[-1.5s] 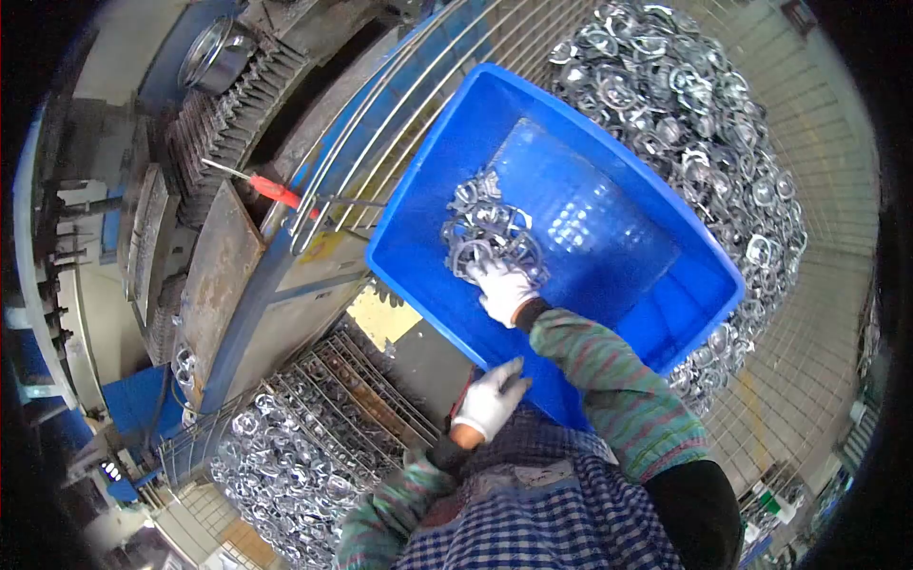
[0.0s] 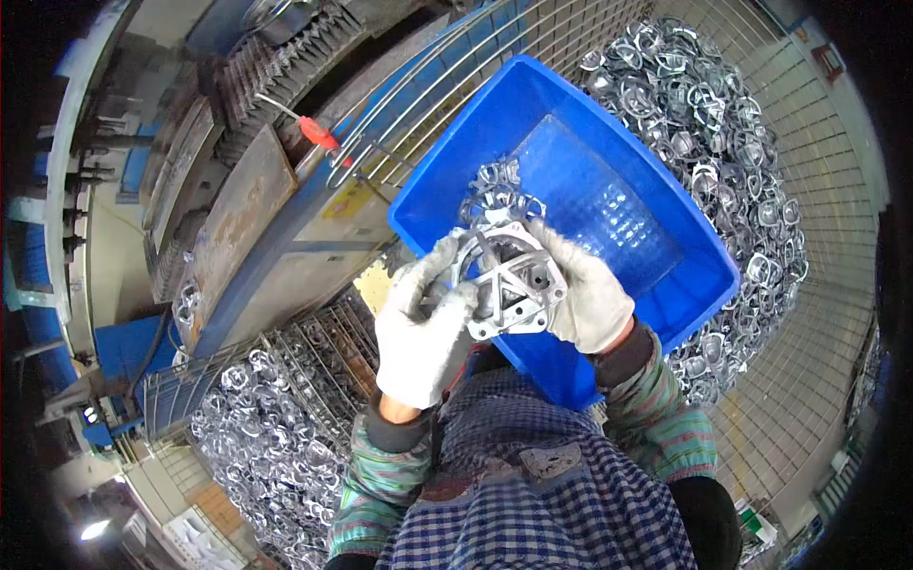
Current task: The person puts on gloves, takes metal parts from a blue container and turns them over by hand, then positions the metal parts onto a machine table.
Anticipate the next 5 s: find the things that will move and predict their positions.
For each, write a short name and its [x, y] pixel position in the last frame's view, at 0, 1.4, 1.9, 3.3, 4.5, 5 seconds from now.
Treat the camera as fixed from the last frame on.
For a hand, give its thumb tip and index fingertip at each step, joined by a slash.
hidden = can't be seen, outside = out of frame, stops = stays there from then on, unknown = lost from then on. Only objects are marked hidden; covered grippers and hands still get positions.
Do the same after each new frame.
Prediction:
bunch of silver metal cage parts: [506, 279] [458, 315] [407, 305] [328, 277] [399, 315] [442, 308]
silver metal cage part: hidden hidden [520, 243] [442, 228] [405, 310] [449, 303]
left hand: [465, 291]/[446, 248] [423, 328]/[408, 259] [402, 310]/[392, 283] [297, 299]/[305, 263] [394, 322]/[382, 310] [430, 301]/[444, 289]
right hand: [546, 230]/[503, 225] [519, 278]/[483, 249] [517, 248]/[524, 236] [501, 202]/[449, 203] [544, 250]/[546, 238] [540, 249]/[541, 245]

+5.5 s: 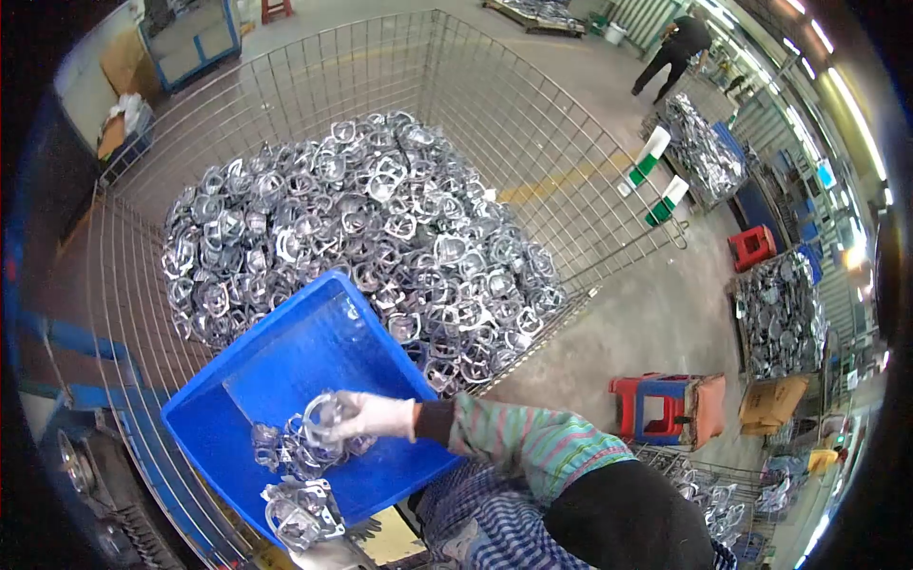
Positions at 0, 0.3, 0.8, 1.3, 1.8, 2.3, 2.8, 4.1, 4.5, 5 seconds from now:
bunch of silver metal cage parts: [302, 516] [315, 499] [317, 509] [312, 521] [433, 327] hidden hidden hidden hidden hidden
silver metal cage part: [302, 507] [312, 491] [312, 502] [308, 513] [431, 320] hidden hidden hidden hidden hidden
silver metal cage part: [331, 419] [364, 360] [325, 397] [267, 415] [469, 315] hidden hidden hidden hidden hidden
silver metal cage part: hidden hidden hidden hidden [321, 451] [321, 451] [308, 454] [291, 445] [261, 457] [247, 481]
silver metal cage part: hidden [356, 440] [356, 440] [356, 440] [356, 440] [356, 440] [347, 436] [293, 411] [218, 434] [201, 441]
left hand: [296, 512]/[290, 488] [291, 512]/[291, 489] [289, 526]/[289, 499] [287, 538]/[285, 510] [420, 336]/[397, 314] [364, 450]/[361, 438] [315, 464]/[302, 461] [285, 462]/[272, 451] [272, 505]/[223, 507] [278, 525]/[233, 525]
right hand: [327, 434]/[317, 416] [383, 351]/[355, 343] [365, 354]/[316, 361] [298, 374]/[254, 378] [462, 289]/[458, 265] [329, 418]/[325, 412] [340, 440]/[345, 434] [292, 395]/[285, 415] [228, 409]/[216, 439] [204, 415]/[198, 452]

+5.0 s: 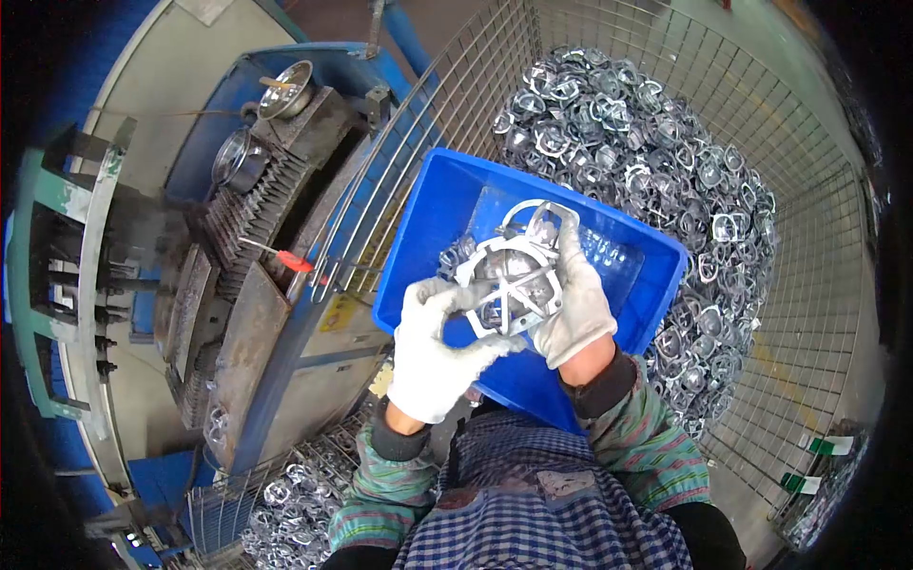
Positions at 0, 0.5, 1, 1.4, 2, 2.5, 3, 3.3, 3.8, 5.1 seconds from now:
silver metal cage part: [511, 286] [460, 294] [452, 294] [410, 296] [405, 333] [412, 342] [450, 336] [376, 327] [399, 347] [412, 335]
silver metal cage part: [535, 228] [532, 253] [523, 306] [510, 321] [518, 343] [505, 364] [508, 373] [532, 353] [535, 355] [552, 330]
left hand: [510, 347]/[475, 303] [466, 340]/[431, 340] [447, 334]/[417, 333] [405, 326]/[393, 314] [339, 348]/[370, 310] [362, 373]/[384, 330] [400, 366]/[410, 326] [354, 352]/[330, 315] [364, 370]/[343, 323] [384, 353]/[359, 312]
right hand: [574, 224]/[522, 230] [564, 242]/[529, 239] [569, 268]/[523, 271] [584, 292]/[516, 297] [600, 364]/[528, 346] [570, 364]/[508, 354] [549, 362]/[500, 332] [565, 309]/[528, 282] [589, 299]/[537, 275] [605, 281]/[563, 256]

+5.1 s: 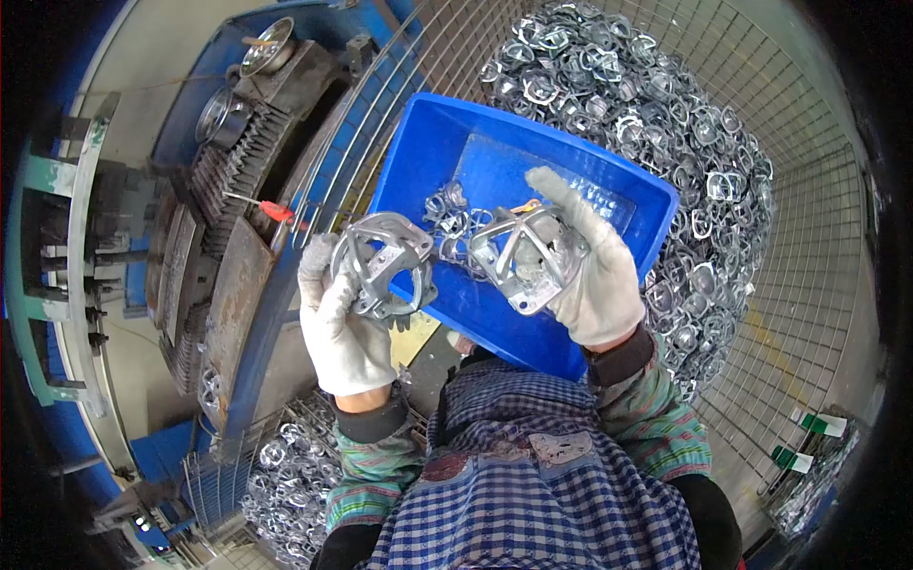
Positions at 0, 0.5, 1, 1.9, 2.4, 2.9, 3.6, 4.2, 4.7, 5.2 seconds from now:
silver metal cage part: [382, 265] [573, 276] hidden hidden hidden hidden hidden hidden hidden hidden
silver metal cage part: [528, 256] [584, 276] hidden hidden hidden hidden hidden hidden hidden hidden
silver metal cage part: hidden hidden hidden [474, 249] [469, 259] [425, 265] [353, 252] [360, 288] [413, 328] [419, 306]
silver metal cage part: hidden hidden hidden hidden hidden hidden [473, 235] [493, 256] [567, 286] [575, 328]
silver metal cage part: hidden hidden hidden hidden hidden hidden [478, 262] [505, 319] [578, 380] [598, 427]
left hand: [348, 279]/[326, 240] [542, 287]/[547, 255] [477, 267]/[474, 237] [427, 317]/[422, 300] [415, 321]/[412, 309] [439, 276]/[408, 257] [364, 265]/[339, 252] [368, 326]/[342, 264] [420, 377]/[387, 285] [417, 312]/[395, 250]
right hand: [582, 203]/[537, 178] [606, 263]/[579, 245] [688, 275]/[715, 257] [473, 261]/[473, 246] [468, 254]/[465, 248] [443, 247]/[437, 245] [472, 242]/[476, 243] [501, 288]/[493, 285] [590, 342]/[579, 331] [610, 408]/[592, 382]

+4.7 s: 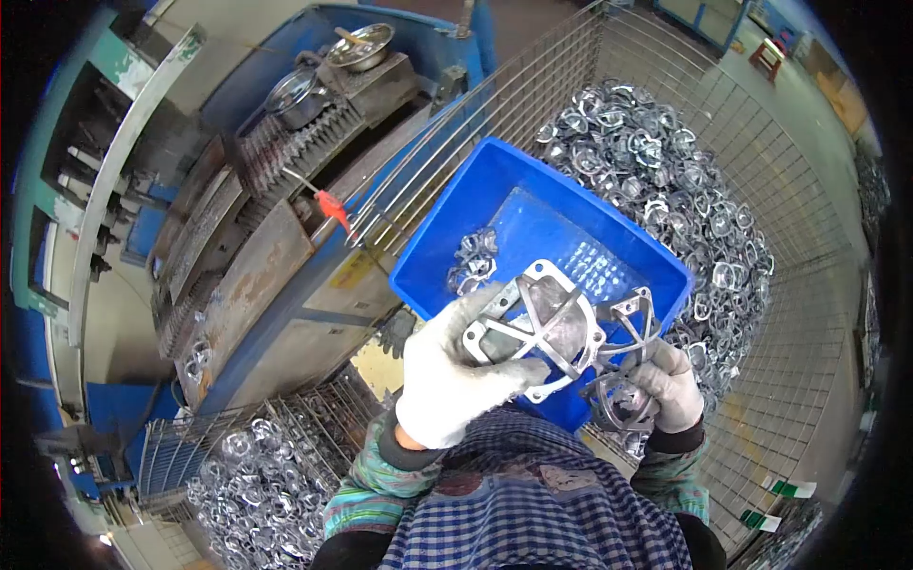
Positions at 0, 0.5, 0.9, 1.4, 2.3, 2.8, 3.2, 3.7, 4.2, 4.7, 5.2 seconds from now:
silver metal cage part: [534, 329] [533, 314] [556, 352] [548, 339] [528, 348] [525, 350] [527, 341] [623, 369] hidden hidden hidden
silver metal cage part: [625, 325] [643, 350] [593, 335] [561, 326] [533, 339] [530, 342] [531, 336] [624, 367] hidden hidden hidden
silver metal cage part: [622, 402] [649, 429] [611, 430] [663, 364] [646, 344] [634, 332] [634, 315] [632, 367] hidden hidden hidden
left hand: [538, 370]/[509, 291] [538, 317]/[516, 264] [539, 327]/[560, 325] [492, 319]/[525, 309] [473, 324]/[502, 316] [480, 325]/[505, 317] [505, 336]/[511, 314] [622, 349]/[610, 301] [485, 306]/[474, 280] [439, 333]/[437, 318] [411, 361]/[410, 353]
right hand: [638, 370]/[626, 363] [661, 413]/[648, 394] [621, 404]/[596, 373] [724, 332]/[687, 299] [711, 318]/[677, 284] [695, 302]/[663, 280] [682, 299]/[662, 270] [657, 352]/[640, 334] [706, 332]/[721, 322] [514, 275]/[526, 256] [463, 248]/[490, 229]

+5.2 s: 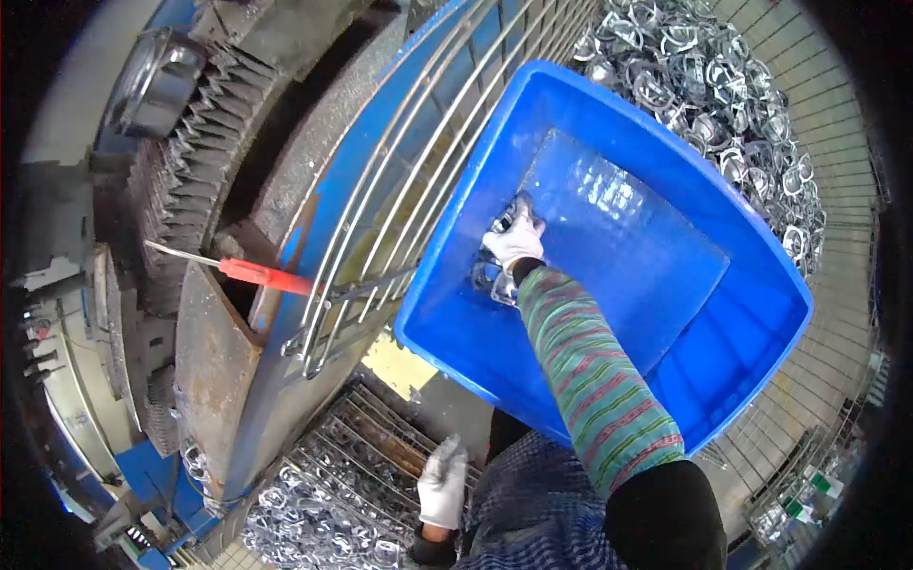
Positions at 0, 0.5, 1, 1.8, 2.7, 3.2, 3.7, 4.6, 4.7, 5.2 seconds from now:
silver metal cage part: [511, 221] [585, 319] [530, 467] outside outside outside outside [403, 487] [416, 486] [422, 469]
silver metal cage part: hidden [588, 315] [560, 362] outside outside outside [325, 549] hidden hidden hidden
left hand: [461, 456]/[456, 440] [485, 448]/[479, 427] [544, 490]/[537, 457] [239, 561]/[256, 551] outside/[193, 563] outside/[185, 561] [228, 563]/[256, 550] [391, 487]/[345, 446] [408, 492]/[355, 441] [420, 490]/[406, 452]
right hand: [492, 239]/[527, 201] [574, 314]/[576, 310] [531, 456]/[512, 442] outside/[363, 563] outside outside [323, 550]/[319, 522] [521, 288]/[528, 279] [526, 278]/[532, 266] [536, 273]/[543, 263]

